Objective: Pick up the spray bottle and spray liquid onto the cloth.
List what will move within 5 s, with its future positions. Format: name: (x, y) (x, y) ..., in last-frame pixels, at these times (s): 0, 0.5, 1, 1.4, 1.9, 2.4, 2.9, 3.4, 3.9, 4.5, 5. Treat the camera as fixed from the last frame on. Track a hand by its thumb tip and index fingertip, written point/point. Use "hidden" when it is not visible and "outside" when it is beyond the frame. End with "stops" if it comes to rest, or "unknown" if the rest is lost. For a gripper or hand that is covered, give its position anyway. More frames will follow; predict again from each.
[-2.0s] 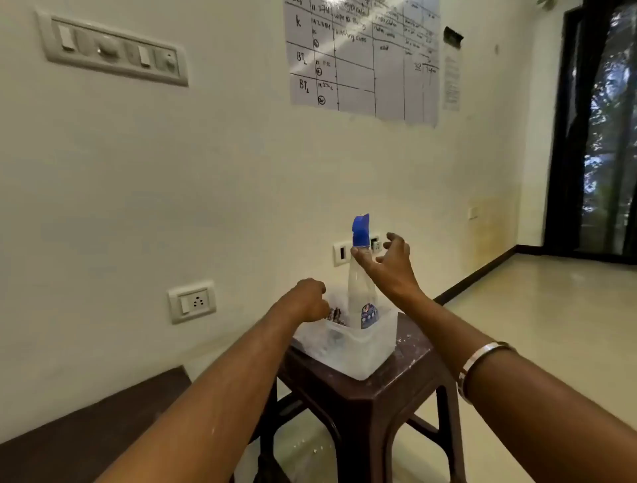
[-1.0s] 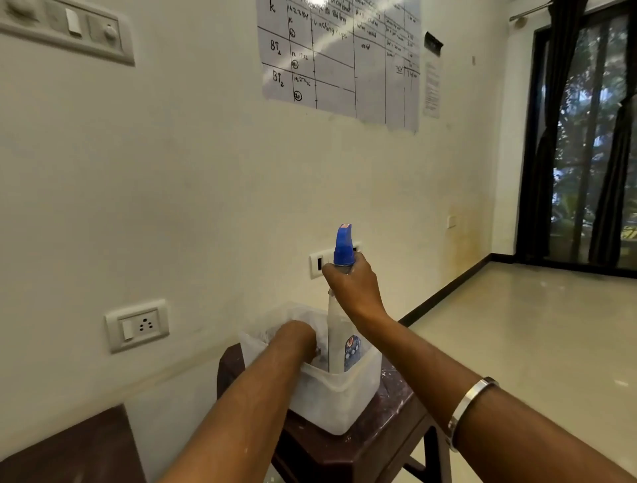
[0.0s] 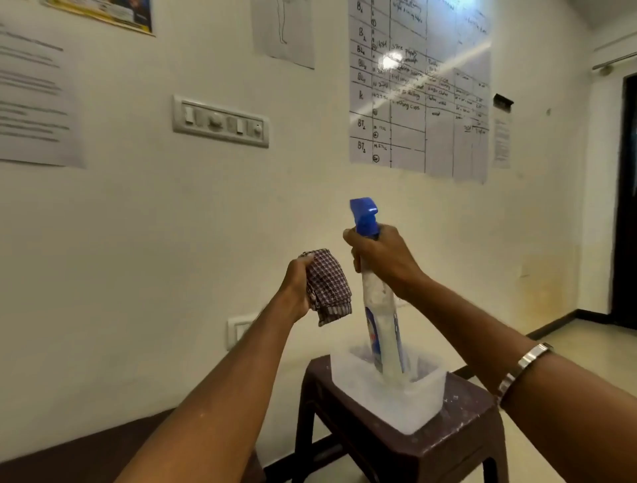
clear spray bottle with blue nozzle: (379, 299) (313, 401) (323, 402) (319, 420) (325, 428) (331, 439) (337, 449) (353, 420) (394, 306) (401, 329) (404, 342)
maroon and white checkered cloth: (327, 286) (270, 312) (271, 319) (269, 318) (269, 317) (269, 318) (275, 317) (297, 313) (347, 288) (357, 318) (356, 324)
left hand: (314, 257)/(328, 263) (262, 284)/(286, 285) (254, 291)/(275, 294) (254, 289)/(275, 292) (253, 289)/(274, 293) (253, 290)/(273, 293) (258, 289)/(278, 293) (280, 285)/(299, 291) (330, 260)/(345, 268) (341, 289)/(352, 294) (340, 298)/(349, 302)
right hand: (345, 233)/(351, 241) (275, 323)/(276, 338) (287, 325)/(292, 338) (279, 343)/(283, 355) (285, 351)/(289, 361) (295, 364)/(299, 374) (300, 372)/(306, 382) (319, 343)/(320, 351) (370, 238)/(376, 241) (391, 271)/(404, 275) (393, 289)/(411, 293)

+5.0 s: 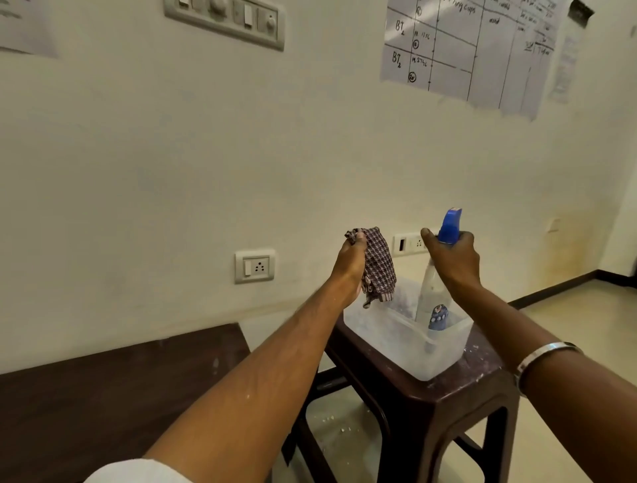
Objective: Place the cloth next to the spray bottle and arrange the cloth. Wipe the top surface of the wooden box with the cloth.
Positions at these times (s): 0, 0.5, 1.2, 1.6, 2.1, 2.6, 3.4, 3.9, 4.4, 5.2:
clear spray bottle with blue nozzle: (436, 287) (449, 287) (449, 287) (449, 287) hidden hidden hidden hidden hidden hidden
maroon and white checkered cloth: (377, 265) (387, 269) (367, 268) (321, 286) (246, 311) (242, 325) (212, 332) (203, 333) (183, 338) (213, 341)
left hand: (361, 235)/(370, 240) (371, 240)/(379, 244) (346, 233)/(361, 242) (292, 248)/(306, 259) (215, 282)/(233, 291) (125, 401)/(124, 388) (121, 413)/(121, 389) (120, 413)/(118, 386) (118, 414)/(115, 389) (117, 415)/(115, 392)
right hand: (425, 228)/(444, 235) (428, 260)/(456, 246) (382, 243)/(393, 216) (320, 260)/(320, 256) (241, 292)/(230, 284) (237, 326)/(248, 307) (207, 331)/(216, 320) (198, 330)/(205, 320) (176, 343)/(181, 329) (206, 346)/(212, 331)

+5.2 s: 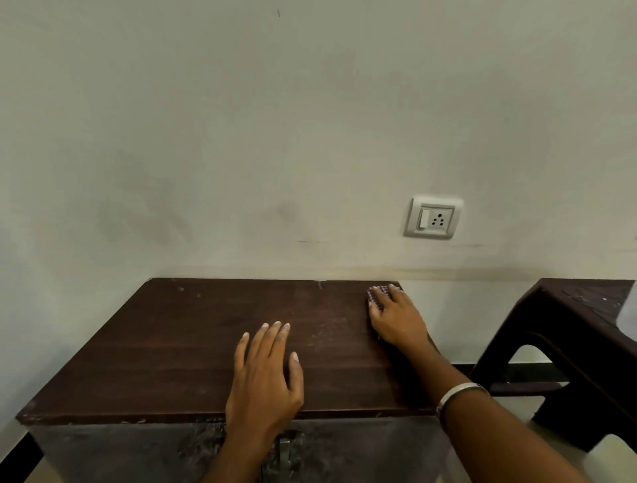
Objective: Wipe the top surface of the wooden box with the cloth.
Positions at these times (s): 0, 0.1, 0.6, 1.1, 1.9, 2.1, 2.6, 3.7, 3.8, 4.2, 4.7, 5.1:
maroon and white checkered cloth: (378, 298) (394, 300) (365, 308) (376, 319) (368, 347) (411, 354) (378, 354) (337, 318) (355, 314) (281, 304) (317, 286) (274, 306)
left hand: (295, 355)/(290, 327) (296, 355)/(289, 329) (294, 355)/(288, 329) (295, 356)/(287, 329) (291, 358)/(285, 331) (285, 362)/(280, 332) (270, 360)/(266, 329) (236, 355)/(235, 326) (228, 355)/(228, 326) stops
right hand: (372, 301)/(376, 286) (387, 302)/(391, 287) (359, 314)/(362, 296) (366, 328)/(371, 306) (360, 357)/(363, 329) (402, 363)/(406, 338) (360, 365)/(369, 336) (325, 326)/(332, 304) (342, 322)/(350, 303) (273, 313)/(279, 290) (305, 292)/(314, 277) (268, 315)/(272, 293)

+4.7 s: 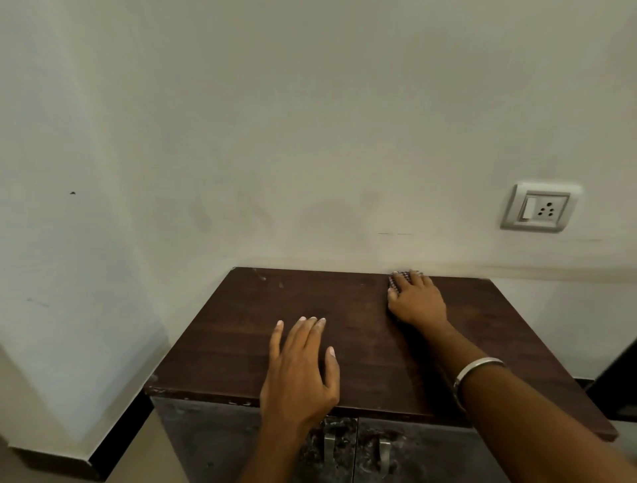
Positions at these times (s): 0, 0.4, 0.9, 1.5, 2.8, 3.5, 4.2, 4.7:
maroon and white checkered cloth: (401, 282) (360, 300) (426, 314) (497, 342) (528, 375) (300, 348) (307, 320) (395, 301)
left hand: (332, 349)/(327, 319) (329, 349)/(324, 320) (330, 350)/(323, 321) (326, 350)/(317, 323) (267, 344)/(264, 321) (250, 341)/(247, 316) stops
right hand: (390, 287)/(396, 271) (355, 309)/(356, 286) (411, 321)/(416, 299) (484, 353)/(487, 327) (502, 381)/(516, 353) (285, 364)/(296, 329) (288, 333)/(300, 305) (382, 311)/(390, 291)

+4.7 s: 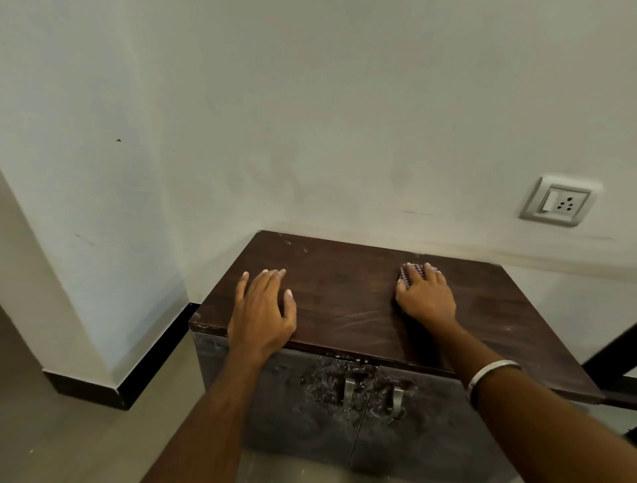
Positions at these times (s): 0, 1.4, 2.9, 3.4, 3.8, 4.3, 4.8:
maroon and white checkered cloth: (414, 274) (376, 253) (331, 257) (393, 274) (330, 284) (408, 306) (331, 303)
left hand: (288, 291)/(283, 272) (285, 293)/(284, 271) (270, 290)/(268, 270) (268, 291)/(265, 270) (267, 291)/(264, 270) (261, 294)/(258, 275) (251, 290)/(249, 273)
right hand: (402, 280)/(410, 265) (371, 258)/(375, 245) (320, 267)/(326, 251) (385, 278)/(391, 261) (315, 294)/(324, 269) (394, 313)/(403, 290) (310, 314)/(324, 286)

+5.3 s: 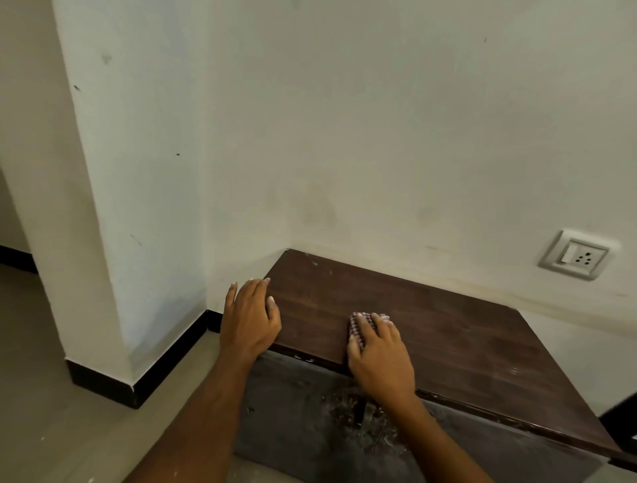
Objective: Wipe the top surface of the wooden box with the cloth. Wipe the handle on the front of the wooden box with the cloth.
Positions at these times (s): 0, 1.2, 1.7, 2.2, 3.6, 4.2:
maroon and white checkered cloth: (365, 326) (289, 254) (337, 265) (270, 290) (395, 442) (361, 458)
left hand: (270, 300)/(267, 284) (266, 296)/(263, 282) (264, 296)/(258, 282) (255, 294)/(247, 281) (396, 417)/(413, 429) (360, 402)/(351, 408)
right hand: (350, 334)/(359, 308) (286, 258)/(283, 244) (332, 268)/(335, 254) (263, 297)/(263, 273) (386, 462)/(389, 406) (380, 410)/(384, 410)

